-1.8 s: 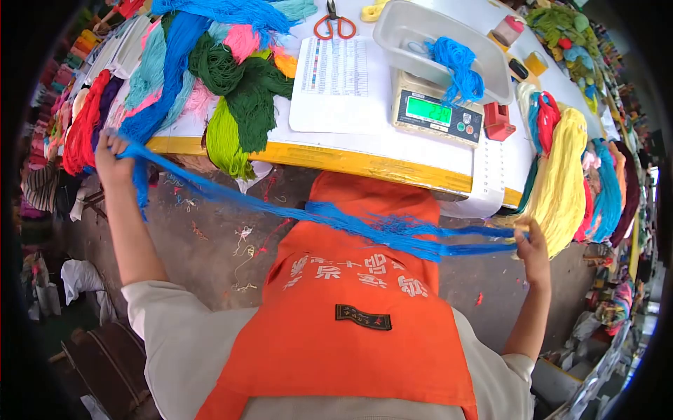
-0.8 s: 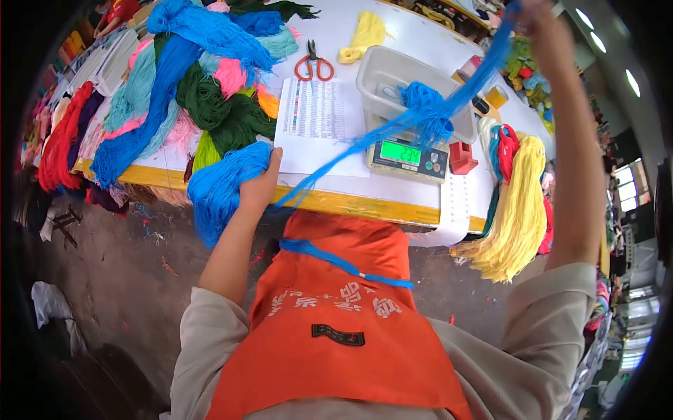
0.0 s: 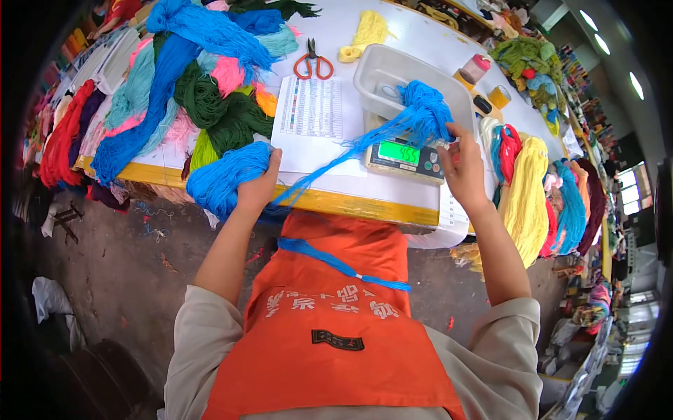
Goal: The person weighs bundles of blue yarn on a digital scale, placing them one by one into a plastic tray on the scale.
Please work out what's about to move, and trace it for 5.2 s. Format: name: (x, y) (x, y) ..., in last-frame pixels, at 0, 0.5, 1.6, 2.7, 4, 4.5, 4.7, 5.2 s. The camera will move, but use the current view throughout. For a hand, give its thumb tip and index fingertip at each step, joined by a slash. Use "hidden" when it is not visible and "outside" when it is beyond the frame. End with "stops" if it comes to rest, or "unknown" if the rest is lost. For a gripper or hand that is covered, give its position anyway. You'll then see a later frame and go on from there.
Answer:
large blue yarn hank: (223, 178) hidden (227, 176) (228, 178) (231, 180) (229, 183) (225, 185) (227, 193)
right hand: (444, 151)/(449, 127) (435, 154)/(436, 131) (419, 164)/(419, 145) (418, 167)/(416, 153) (557, 148)/(554, 131) (465, 179)/(459, 169) (439, 192)/(432, 182) (448, 208)/(441, 197)

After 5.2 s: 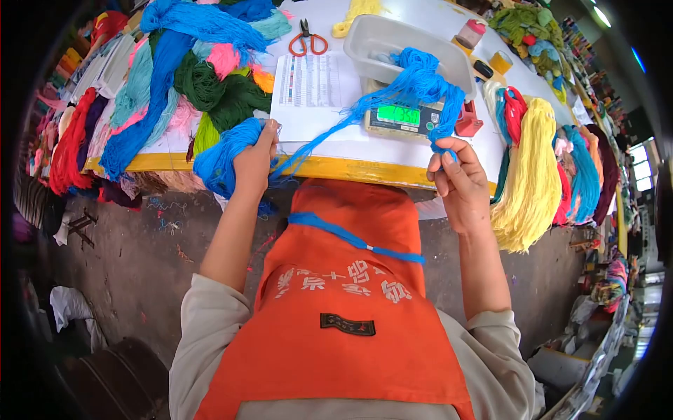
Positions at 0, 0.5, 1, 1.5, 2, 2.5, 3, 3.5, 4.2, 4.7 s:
large blue yarn hank: (224, 157) (316, 158) (310, 154) (357, 181) (297, 166) (215, 157) (354, 189) (365, 197) (352, 181) (351, 182)
left hand: (277, 124)/(280, 136) (358, 157)/(364, 140) (344, 155)/(355, 134) (408, 203)/(424, 164) (344, 194)/(360, 178) (179, 141)/(197, 106) (395, 215)/(410, 187) (414, 221)/(427, 196) (393, 190)/(404, 179) (391, 190)/(402, 180)
right hand: (447, 155)/(439, 144) (433, 163)/(423, 144) (487, 166)/(483, 145) (424, 199)/(417, 175) (498, 189)/(496, 186) (613, 239)/(613, 230) (426, 214)/(429, 207) (419, 211)/(419, 206) (439, 165)/(441, 161) (441, 153)/(447, 139)

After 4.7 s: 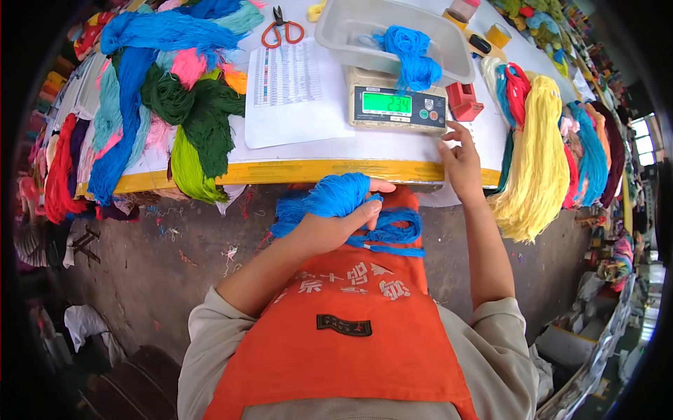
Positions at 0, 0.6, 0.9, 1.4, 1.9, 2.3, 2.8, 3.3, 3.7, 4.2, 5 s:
large blue yarn hank: (332, 197) (323, 202) (324, 204) (325, 205) (326, 206) (325, 205) (326, 205) (326, 204) (319, 198) (327, 191) (293, 184)
left hand: (379, 205)/(392, 190) (370, 208)/(382, 197) (371, 210)/(382, 199) (372, 211)/(383, 199) (373, 214)/(383, 204) (369, 211)/(379, 202) (371, 211)/(380, 205) (370, 209)/(378, 202) (361, 200)/(368, 187) (371, 201)/(380, 174) (351, 188)/(348, 140)
right hand: (438, 146)/(444, 129) (451, 88)/(447, 88) (451, 94)/(446, 94) (457, 87)/(452, 84) (451, 82)/(448, 80) (452, 81)/(447, 76) (451, 91)/(444, 89) (446, 90)/(443, 91) (429, 99)/(425, 101) (380, 197)/(378, 165) (413, 227)/(414, 234)

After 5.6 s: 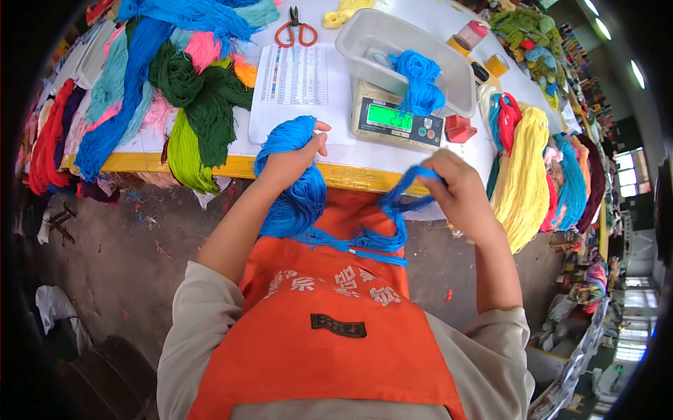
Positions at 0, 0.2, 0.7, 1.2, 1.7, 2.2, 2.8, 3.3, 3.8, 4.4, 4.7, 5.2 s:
large blue yarn hank: (291, 178) (289, 178) (288, 177) (288, 178) (287, 179) (287, 181) (277, 225) (184, 232) (247, 195) (295, 197) (314, 201) (323, 192)
small blue yarn bundle: (420, 80) (420, 80) (419, 80) (508, 112) (518, 275) (519, 213) (591, 111) (427, 50) (420, 75) stops
right hand: (424, 179)/(430, 172) (412, 139)/(413, 130) (420, 147)/(419, 138) (588, 167)/(588, 148) (607, 261)/(608, 221) unknown

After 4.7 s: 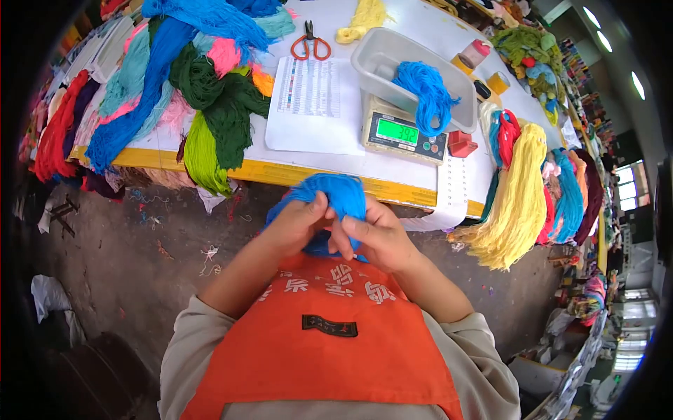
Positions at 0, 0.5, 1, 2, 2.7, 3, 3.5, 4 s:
large blue yarn hank: (331, 202) (338, 195) (329, 203) (331, 208) (326, 214) (337, 203) (361, 194) (352, 194)
left hand: (326, 197)/(351, 207) (318, 198)/(342, 219) (316, 183)/(353, 182) (337, 229)/(339, 232) (314, 209)/(321, 212) (334, 211)/(343, 211) (354, 201)/(362, 222) (385, 206)/(398, 190)
right hand: (348, 220)/(332, 217) (351, 202)/(339, 200) (329, 244)/(326, 241) (335, 225)/(331, 222) (332, 228)/(331, 229) (345, 207)/(343, 208) (369, 204)/(360, 206) (376, 218)/(377, 208)

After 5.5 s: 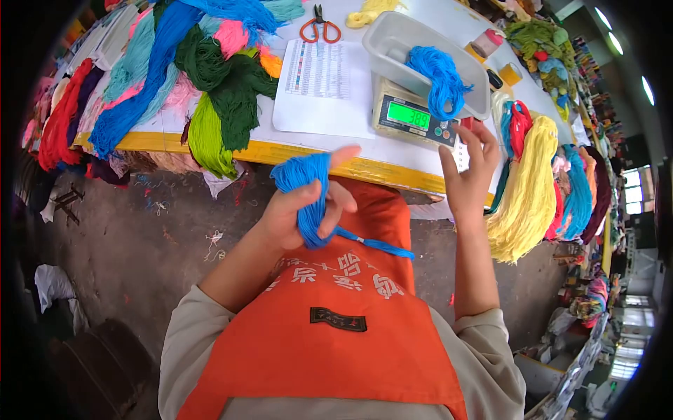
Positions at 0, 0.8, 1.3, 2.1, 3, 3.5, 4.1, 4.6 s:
large blue yarn hank: (305, 187) (275, 178) (308, 186) (319, 182) (136, 188) (97, 176) (167, 185) (300, 212)
small blue yarn bundle: (441, 78) (549, 178) (384, 180) (397, 182) (442, 239) (482, 257) (452, 239) (387, 237)
left hand: (309, 181)/(345, 151) (284, 171)/(342, 152) (380, 193)/(387, 189) (375, 178)/(382, 174) (64, 144)/(67, 139) (73, 138)/(72, 129) (95, 154)/(109, 144) (336, 218)/(336, 224)
right hand: (446, 151)/(458, 131) (625, 207)/(619, 199) (387, 188)/(385, 186) (413, 179)/(405, 165) (530, 250)/(527, 254) (552, 264)/(545, 272) (552, 282)/(548, 258) (353, 239)/(356, 235)

